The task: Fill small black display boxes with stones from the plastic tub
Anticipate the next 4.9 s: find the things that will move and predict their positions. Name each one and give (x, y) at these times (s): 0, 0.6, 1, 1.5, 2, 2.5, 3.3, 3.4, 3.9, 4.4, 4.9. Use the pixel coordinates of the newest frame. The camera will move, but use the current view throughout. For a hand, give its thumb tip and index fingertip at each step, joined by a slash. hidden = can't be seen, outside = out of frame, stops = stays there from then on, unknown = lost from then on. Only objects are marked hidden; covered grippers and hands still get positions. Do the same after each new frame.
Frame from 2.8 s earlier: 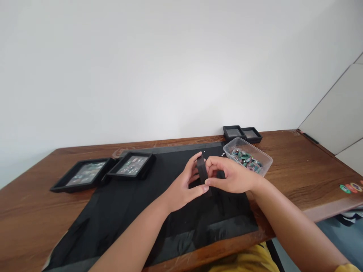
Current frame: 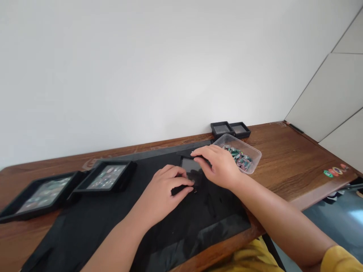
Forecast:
small black hinged display box: (192, 171) (189, 172) (189, 169) (187, 170) (185, 167) (185, 171) stops
small brownish stone: hidden hidden hidden hidden hidden (218, 138) (187, 165) (185, 167) (184, 171) (185, 172) (181, 172)
left hand: (190, 184)/(193, 187) (184, 183)/(184, 189) (188, 182)/(182, 189) (189, 186)/(189, 186) (192, 189)/(195, 188) (192, 186)/(196, 185) (186, 180)/(187, 164) (184, 178)/(187, 166) (184, 173)/(184, 173) (183, 174)/(182, 172) (182, 173)/(180, 173)
right hand: (197, 157)/(190, 157) (194, 161)/(187, 159) (217, 142)/(215, 137) (224, 157)/(222, 152) (225, 156)/(224, 158) (219, 139)/(219, 140) (180, 170)/(191, 163) (178, 175)/(190, 167) (181, 173)/(189, 168) (181, 183)/(187, 169) (192, 177)/(187, 175)

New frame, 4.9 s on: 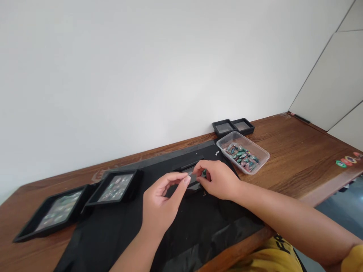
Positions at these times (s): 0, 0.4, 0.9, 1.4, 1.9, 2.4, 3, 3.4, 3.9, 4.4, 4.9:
small brownish stone: (189, 176) (186, 174) (187, 173) (190, 175) (188, 176) (186, 174) (188, 184) (188, 180) (185, 185) (190, 181) (190, 177)
small green stone: (204, 173) (204, 175) (207, 173) hidden hidden hidden hidden hidden hidden (208, 164) (208, 164)
left hand: (190, 177)/(187, 177) (187, 173)/(183, 173) (187, 171)/(186, 172) (193, 175)/(189, 174) (192, 178)/(186, 174) (187, 181)/(180, 172) (190, 183)/(181, 174) (196, 188)/(190, 178) (191, 190)/(187, 182) (193, 185)/(189, 180) (192, 180)/(189, 174)
right hand: (200, 179)/(195, 178) (201, 179)/(194, 179) (192, 179)/(191, 175) (189, 180)/(184, 170) (189, 180)/(180, 174) (190, 178)/(181, 168) (185, 183)/(178, 177) (185, 182)/(183, 170) (189, 181)/(187, 173) (198, 184)/(194, 184) (199, 185)/(198, 185)

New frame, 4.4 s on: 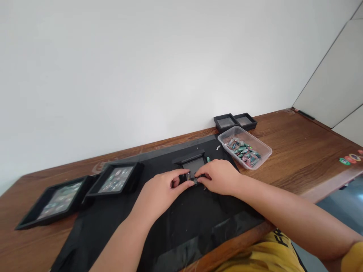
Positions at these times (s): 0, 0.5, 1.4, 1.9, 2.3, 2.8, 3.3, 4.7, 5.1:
small brownish stone: (190, 175) (190, 171) hidden hidden (190, 168) (189, 168) (190, 168) (193, 165) (193, 165)
small grey stone: (195, 181) (196, 178) (194, 177) (192, 177) (193, 175) (196, 171) (192, 172) (195, 168) (194, 169)
left hand: (194, 178)/(190, 174) (192, 174)/(189, 168) (189, 169)/(189, 165) (188, 170)/(189, 165) (189, 171)/(190, 163) (186, 171)/(187, 165) (187, 172)/(189, 164) stops
right hand: (198, 178)/(194, 178) (199, 179)/(199, 179) (199, 173)/(199, 174) (195, 179)/(199, 182) (196, 173)/(198, 176) (201, 174)/(204, 177) (194, 173)/(195, 171) (199, 168)/(199, 171) (211, 162)/(208, 160)

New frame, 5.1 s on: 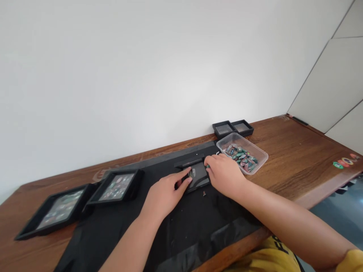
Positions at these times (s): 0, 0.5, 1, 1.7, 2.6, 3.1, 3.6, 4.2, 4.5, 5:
small green stone: (208, 165) (208, 165) (208, 166) hidden (201, 173) (195, 173) stops
small reddish stone: hidden hidden hidden hidden hidden hidden hidden hidden (232, 147) (199, 175)
right hand: (210, 168)/(207, 166) (233, 153)/(231, 150) (212, 159)/(211, 162) (208, 164)/(208, 166) (202, 176)/(201, 170) (196, 175)/(195, 170) (230, 142)/(230, 143) (237, 154)/(233, 153) (236, 147)/(233, 147) (207, 175)/(201, 176)

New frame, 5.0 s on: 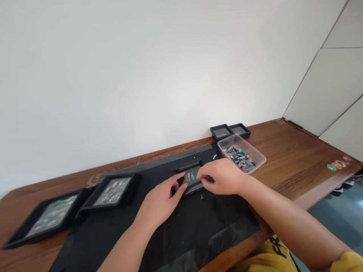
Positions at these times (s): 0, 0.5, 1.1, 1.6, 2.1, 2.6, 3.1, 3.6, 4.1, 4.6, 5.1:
small pale stone: hidden hidden hidden hidden hidden hidden (234, 143) (215, 164) (199, 193) (194, 190) (191, 184)
left hand: (184, 182)/(185, 175) (184, 182)/(185, 174) (184, 183)/(185, 174) (185, 182)/(185, 174) (185, 183)/(185, 175) (185, 183)/(185, 175) (185, 183)/(185, 175) (184, 184)/(179, 174) (193, 195)/(189, 185) (193, 190)/(190, 184) (190, 186)/(192, 183)
right hand: (205, 178)/(198, 180) (200, 178)/(198, 181) (197, 176)/(199, 178) (201, 174)/(200, 173) (235, 145)/(232, 142) (236, 155)/(232, 149) (234, 144)/(232, 138) (218, 167)/(212, 152) (204, 197)/(192, 178) (198, 196)/(194, 179) (194, 188)/(191, 170)

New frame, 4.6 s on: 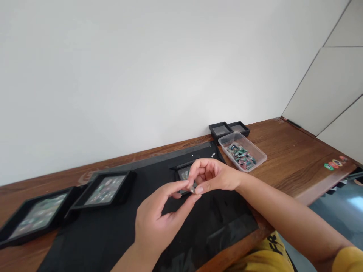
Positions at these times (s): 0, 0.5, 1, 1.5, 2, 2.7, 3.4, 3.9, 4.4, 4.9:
small pale stone: (193, 190) (190, 183) (190, 185) (189, 184) (188, 178) (185, 179) hidden hidden (184, 177) (182, 176)
left hand: (192, 190)/(188, 183) (188, 185)/(191, 182) (190, 185)/(191, 180) (189, 184)/(192, 180) (186, 179)/(187, 175) (192, 179)/(190, 177) (194, 178)/(196, 173) (192, 174)/(196, 171) (189, 177)/(190, 173) (182, 175)/(183, 174)
right hand: (197, 196)/(192, 178) (193, 188)/(189, 168) (190, 184)/(189, 172) (191, 183)/(190, 173) (204, 168)/(198, 169) (196, 174)/(197, 174) (205, 167)/(200, 168) (201, 173)/(198, 174) (201, 173)/(195, 169) (200, 172)/(195, 170)

